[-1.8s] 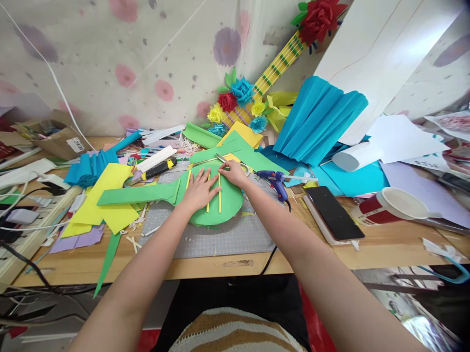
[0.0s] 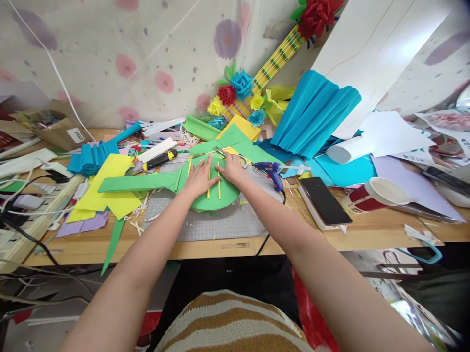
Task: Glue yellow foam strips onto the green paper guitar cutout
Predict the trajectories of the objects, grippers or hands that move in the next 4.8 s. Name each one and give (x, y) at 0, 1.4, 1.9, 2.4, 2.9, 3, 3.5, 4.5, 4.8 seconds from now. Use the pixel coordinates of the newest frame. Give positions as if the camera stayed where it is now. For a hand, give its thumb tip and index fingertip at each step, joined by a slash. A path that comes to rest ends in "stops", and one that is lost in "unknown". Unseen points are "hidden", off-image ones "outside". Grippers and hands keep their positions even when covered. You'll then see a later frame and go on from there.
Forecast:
green paper guitar cutout: (195, 181) (195, 181) (195, 181) (195, 181) (195, 181) (195, 181) (194, 182) (197, 149) (201, 151)
left hand: (220, 177)/(211, 154) (223, 185)/(215, 158) (223, 192)/(215, 162) (202, 166)/(199, 152) (200, 175)/(194, 162) (200, 174)/(193, 160) (171, 179)/(177, 167) (161, 153)/(149, 139) (170, 172)/(171, 179)
right hand: (217, 166)/(224, 152) (217, 171)/(224, 157) (216, 170)/(224, 157) (212, 171)/(220, 155) (208, 186)/(209, 163) (216, 172)/(217, 156) (234, 170)/(233, 165) (233, 170)/(233, 171) (228, 174)/(231, 175)

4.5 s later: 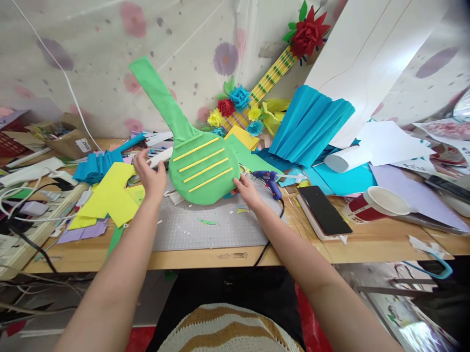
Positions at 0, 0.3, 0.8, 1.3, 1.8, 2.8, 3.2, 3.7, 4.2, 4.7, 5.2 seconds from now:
green paper guitar cutout: (197, 158) (200, 160) (201, 157) (200, 184) (203, 192) (201, 168) stops
left hand: (162, 162)/(152, 149) (171, 180)/(171, 187) (181, 183)/(179, 186) (159, 183)/(168, 190) (174, 183)/(179, 184) (182, 163)/(178, 155) (170, 166)/(168, 167) (153, 188)/(150, 191) (171, 183)/(168, 182) (162, 187)/(163, 187) (137, 183)/(133, 183)
right hand: (232, 179)/(232, 179) (227, 183)/(230, 184) (229, 184)/(229, 183) (231, 194)/(235, 194) (234, 200)/(240, 199) (225, 182)/(228, 182) (227, 180)/(230, 178) (239, 184)/(237, 185) (235, 184)/(234, 186) stops

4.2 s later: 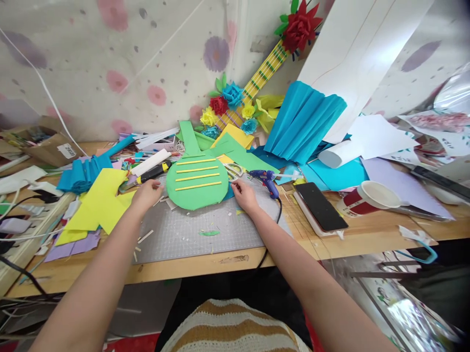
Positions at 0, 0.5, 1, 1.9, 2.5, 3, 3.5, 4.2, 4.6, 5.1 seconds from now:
thin wooden stick: hidden hidden (129, 191) (195, 196) (202, 196) stops
left hand: (166, 188)/(162, 187) (156, 192)/(158, 192) (129, 192)/(125, 192) (169, 200)/(168, 197) (187, 197)/(189, 196) (188, 199)/(189, 201) (187, 199)/(186, 199) (176, 200)/(176, 201) stops
right hand: (232, 185)/(231, 187) (232, 185)/(231, 186) (231, 186)/(231, 188) (218, 193)/(219, 193) (220, 193)/(220, 194) (220, 194)/(220, 195) (220, 194)/(220, 195) (223, 192)/(223, 193) stops

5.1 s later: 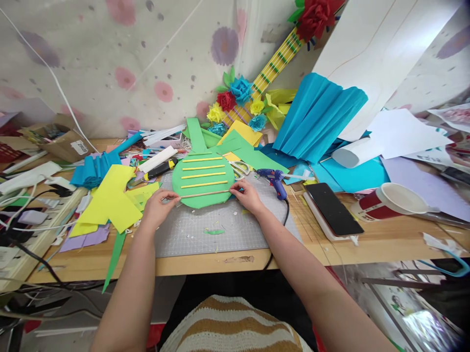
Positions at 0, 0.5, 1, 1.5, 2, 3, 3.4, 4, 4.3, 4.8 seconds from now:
left hand: (179, 198)/(178, 198) (177, 198)/(178, 198) (161, 193)/(160, 193) (135, 195)/(133, 196) (173, 197)/(174, 198) (174, 191)/(173, 191) (169, 191)/(169, 192) (176, 194)/(176, 197) (175, 194)/(175, 194) (183, 195)/(182, 196)

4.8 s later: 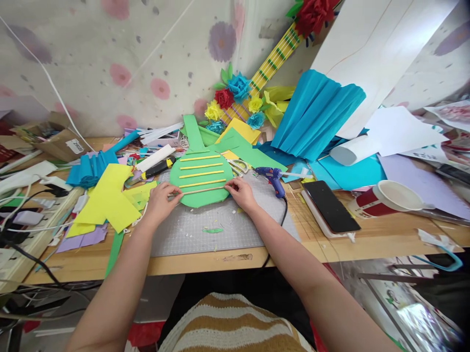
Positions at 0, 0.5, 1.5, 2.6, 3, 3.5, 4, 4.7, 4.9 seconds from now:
green paper guitar cutout: (201, 169) (201, 169) (201, 169) (201, 169) (197, 169) (165, 170) stops
thin wooden stick: (204, 191) (205, 190) (205, 191) (171, 173) (170, 170) (187, 174) (189, 187) (186, 190) (186, 190)
left hand: (182, 194)/(181, 195) (189, 193)/(190, 194) (188, 193)/(187, 194) (172, 183)/(173, 184) (169, 184)/(170, 185) (189, 182)/(187, 184) (180, 189)/(181, 191) (168, 201)/(165, 199) (167, 200)/(165, 200)
right hand: (226, 186)/(225, 187) (225, 187)/(225, 188) (225, 187)/(225, 189) (226, 176)/(232, 171) (223, 176)/(224, 172) (200, 166)/(199, 163) (199, 180)/(198, 178) (205, 180)/(203, 180) (205, 179)/(204, 178)

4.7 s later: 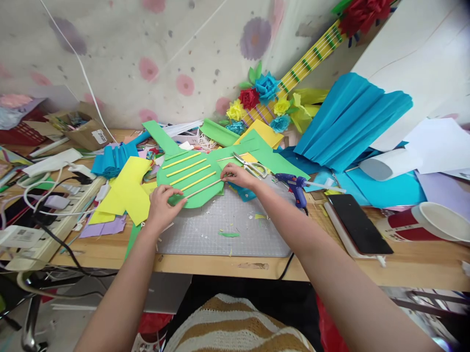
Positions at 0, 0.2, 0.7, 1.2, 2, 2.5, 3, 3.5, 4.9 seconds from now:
thin wooden stick: (203, 189) (203, 189) (204, 188) (204, 187) (213, 188) (225, 191) (220, 187) (222, 177) (228, 187)
white-handled scissors: (249, 165) (249, 165) (249, 165) (249, 165) (249, 165) (249, 165) (247, 164) hidden (246, 193)
left hand: (186, 199)/(183, 196) (184, 197)/(182, 197) (184, 198)/(181, 197) (164, 185)/(159, 182) (223, 185)/(221, 188) (237, 188)/(236, 192) (228, 183)/(230, 189) (226, 176)/(225, 181) (233, 184)/(235, 189)
right hand: (223, 181)/(221, 180) (223, 180)/(222, 179) (218, 181)/(217, 180) (218, 181)/(218, 181) (224, 182)/(225, 182) (240, 186)/(240, 185) (251, 170)/(253, 166) unknown

